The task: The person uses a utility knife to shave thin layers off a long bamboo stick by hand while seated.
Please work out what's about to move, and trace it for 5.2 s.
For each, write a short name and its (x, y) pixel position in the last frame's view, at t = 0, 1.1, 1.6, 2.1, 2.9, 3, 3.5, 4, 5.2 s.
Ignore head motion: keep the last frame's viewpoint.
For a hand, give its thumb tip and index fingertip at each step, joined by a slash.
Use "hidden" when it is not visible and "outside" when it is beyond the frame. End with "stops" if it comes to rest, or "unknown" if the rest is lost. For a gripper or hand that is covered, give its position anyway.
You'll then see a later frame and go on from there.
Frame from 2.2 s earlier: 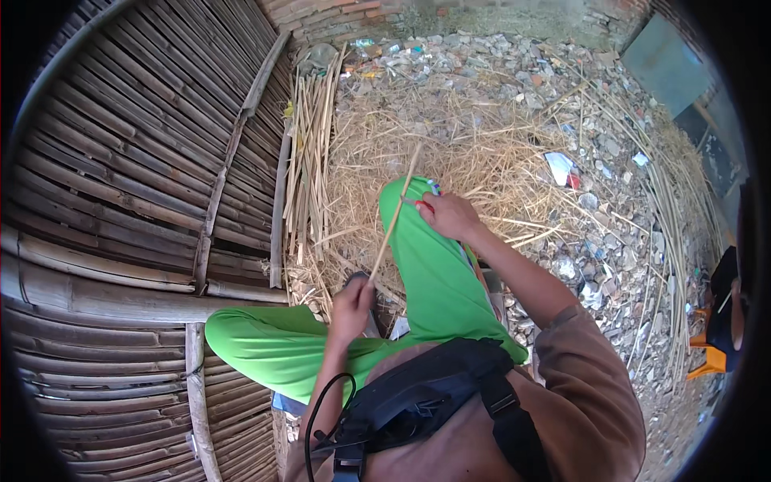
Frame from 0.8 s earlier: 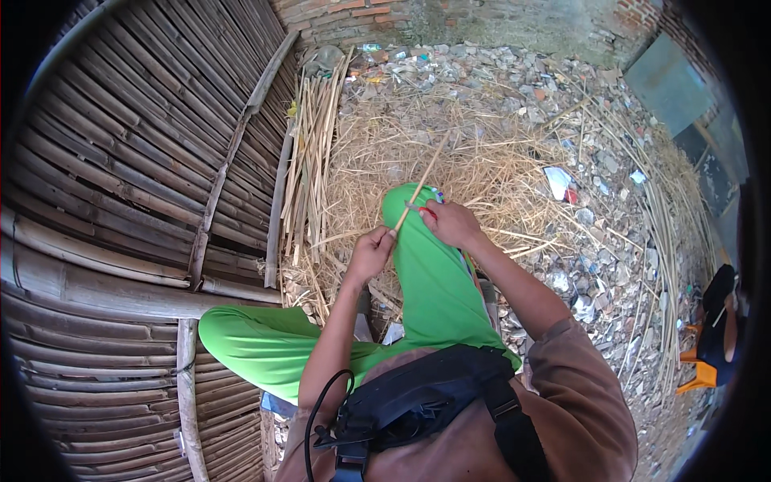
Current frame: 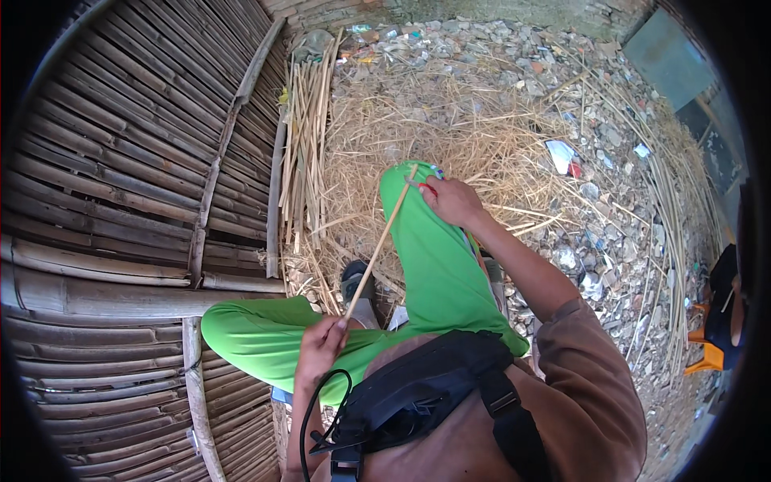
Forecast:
thin bamboo stick: (382, 242) (379, 260) (408, 173) (383, 242) (408, 188) (401, 200) (380, 256) (408, 185) (401, 200)
left hand: (345, 320)/(350, 330) (340, 341)/(345, 347) (392, 223)/(391, 231) (348, 325)/(348, 332) (383, 246)/(384, 255) (374, 266)/(376, 274) (340, 339)/(343, 343) (381, 245)/(384, 254) (370, 259)/(376, 266)

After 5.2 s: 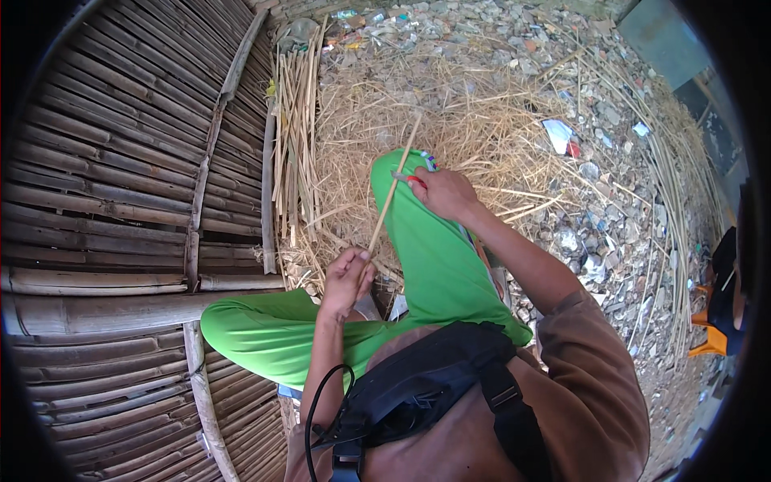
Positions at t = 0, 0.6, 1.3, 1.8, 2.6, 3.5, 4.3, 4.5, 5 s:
thin bamboo stick: (393, 190) (376, 234) (368, 259) (391, 201) (393, 197) (391, 197) (391, 198) (382, 226) (385, 212)
left hand: (364, 254)/(371, 260) (343, 325)/(351, 329) (333, 348)/(340, 357) (358, 278)/(363, 293) (361, 277)/(370, 283) (363, 280)/(366, 281) (363, 281)/(368, 283) (348, 314)/(354, 313) (348, 294)/(355, 296)

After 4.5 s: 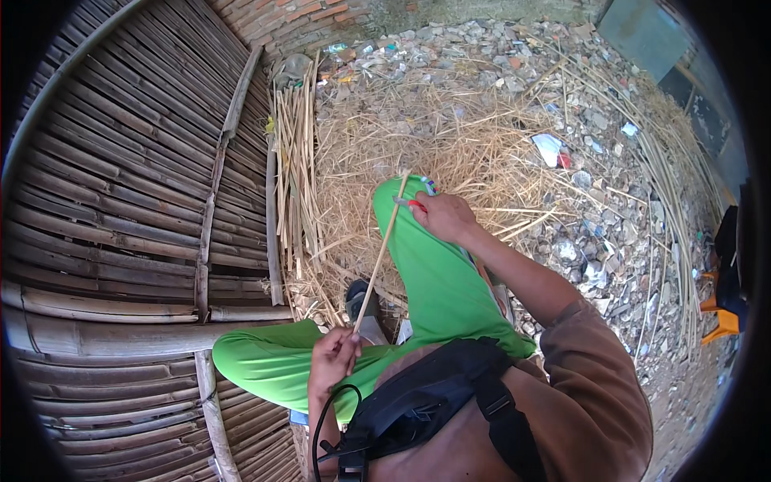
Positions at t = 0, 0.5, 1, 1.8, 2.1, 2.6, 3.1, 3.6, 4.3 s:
thin bamboo stick: (382, 253) (383, 240) (378, 260) (377, 263) (380, 252) (386, 233) (380, 249) (370, 264) (372, 252)
red utility knife: (416, 205) (413, 205) (415, 204) (419, 201) (414, 203) (413, 206) (413, 204) (411, 204) (435, 178)
left hand: (354, 338)/(359, 337) (353, 319)/(360, 321) (342, 349)/(350, 350) (343, 352)/(350, 348) (353, 339)/(359, 338) (360, 316)/(371, 316) (352, 334)/(360, 332) (342, 348)/(348, 344) (347, 347)/(348, 338)
right hand: (414, 209)/(423, 208) (412, 210)/(421, 207) (414, 209)/(423, 207) (417, 206)/(426, 204) (414, 208)/(423, 206) (412, 210)/(422, 208) (413, 207)/(423, 206) (413, 208)/(423, 206) (428, 172)/(434, 177)

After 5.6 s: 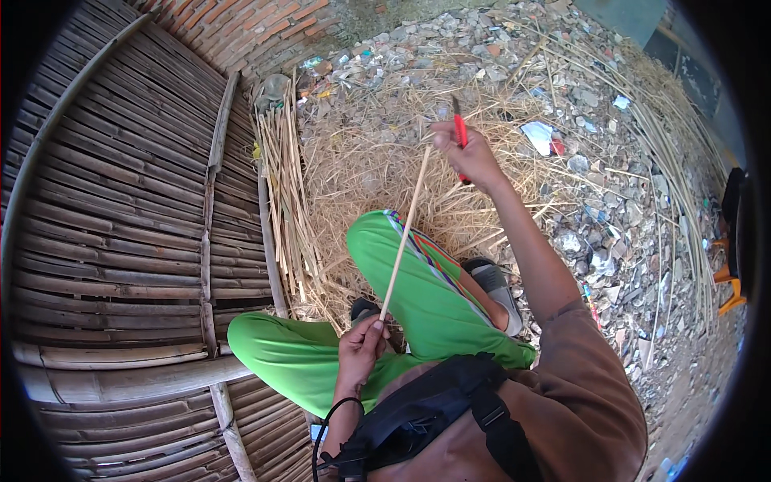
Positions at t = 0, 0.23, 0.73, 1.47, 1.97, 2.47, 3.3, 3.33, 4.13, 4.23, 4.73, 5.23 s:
thin bamboo stick: (406, 231) (413, 227) (388, 233) (362, 280) (377, 275) (391, 248) (297, 214) (290, 213) (397, 227) (399, 225) (389, 223) (390, 244)
red utility knife: (461, 135) (470, 124) (432, 132) (423, 135) (444, 111) (473, 91) (385, 216) (377, 218) (411, 238) stops
left hand: (378, 323)/(388, 316) (381, 318)/(392, 309) (363, 310)/(366, 301) (362, 264)/(378, 259) (367, 285)/(387, 283) (363, 305)/(379, 301) (313, 206)/(329, 195) (310, 210)/(323, 200) (381, 297)/(388, 296) (382, 292)/(387, 293) (385, 275)/(390, 280) (376, 314)/(381, 320)
right hand: (438, 138)/(437, 137) (441, 128)/(441, 128) (400, 138)/(399, 150) (388, 148)/(381, 157) (412, 121)/(396, 112) (443, 97)/(425, 82) (373, 213)/(375, 200) (366, 222)/(369, 206) (406, 241)/(418, 232) (407, 246)/(421, 239) stops

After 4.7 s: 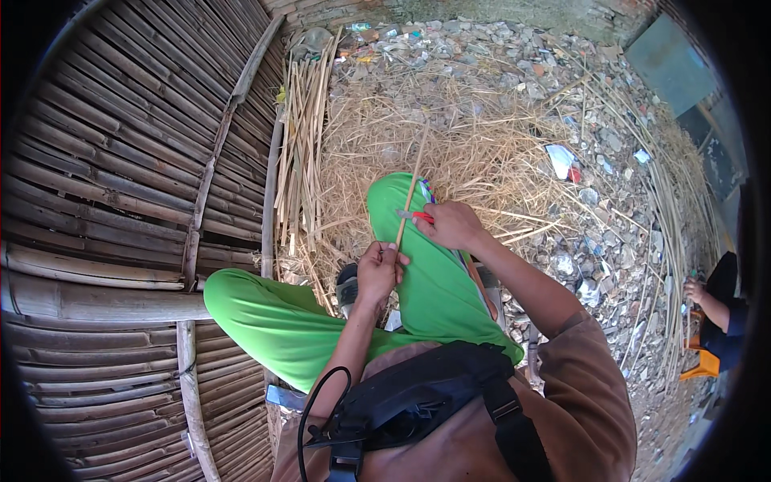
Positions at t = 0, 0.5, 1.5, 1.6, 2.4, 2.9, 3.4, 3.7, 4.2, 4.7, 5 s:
thin bamboo stick: (411, 193) (408, 213) (410, 195) (412, 186) (399, 238) (390, 255) (417, 195) (398, 235) (394, 242) (411, 204) (404, 217)
red utility knife: (422, 217) (426, 214) (448, 193) (437, 208) (428, 210) (436, 207) (429, 209) (428, 210) (430, 209) (426, 213) (423, 216)
left hand: (394, 244)/(398, 250) (378, 280)/(381, 287) (382, 263)/(385, 267) (392, 245)/(395, 249) (362, 318)/(366, 324) (347, 338)/(351, 342) (387, 258)/(391, 265) (359, 313)/(364, 319) (359, 322)/(362, 328) (378, 273)/(383, 282) (374, 290)/(378, 299)
right hand: (418, 222)/(433, 222) (422, 219)/(438, 220) (444, 189)/(452, 203) (431, 203)/(444, 211) (427, 216)/(439, 219) (431, 212)/(444, 216) (427, 215)/(440, 218) (426, 215)/(441, 218) (427, 213)/(442, 218) (423, 218)/(438, 221) (423, 222)/(438, 222)

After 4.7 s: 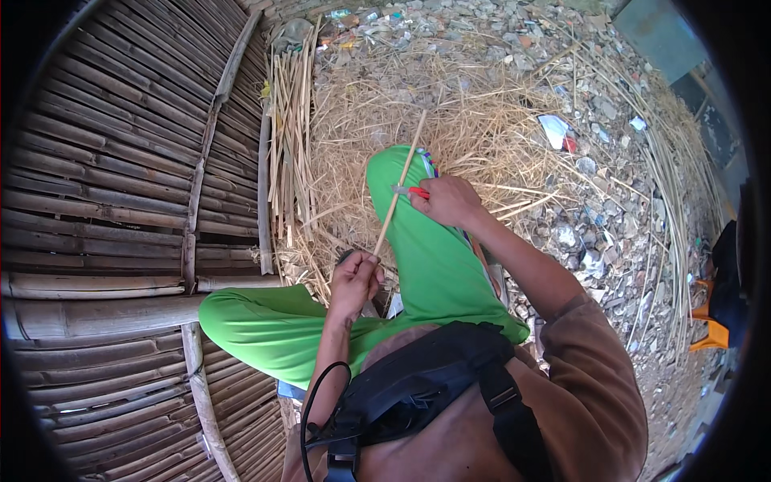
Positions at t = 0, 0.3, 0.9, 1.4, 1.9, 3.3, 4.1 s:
thin bamboo stick: (400, 184) (394, 198) (378, 254) (390, 214) (396, 204) (386, 228) (404, 177)
left hand: (372, 257)/(378, 265) (369, 275)/(374, 284) (341, 345)/(347, 351) (363, 296)/(368, 303) (366, 285)/(369, 294) (348, 312)/(357, 320) (377, 249)/(383, 249)

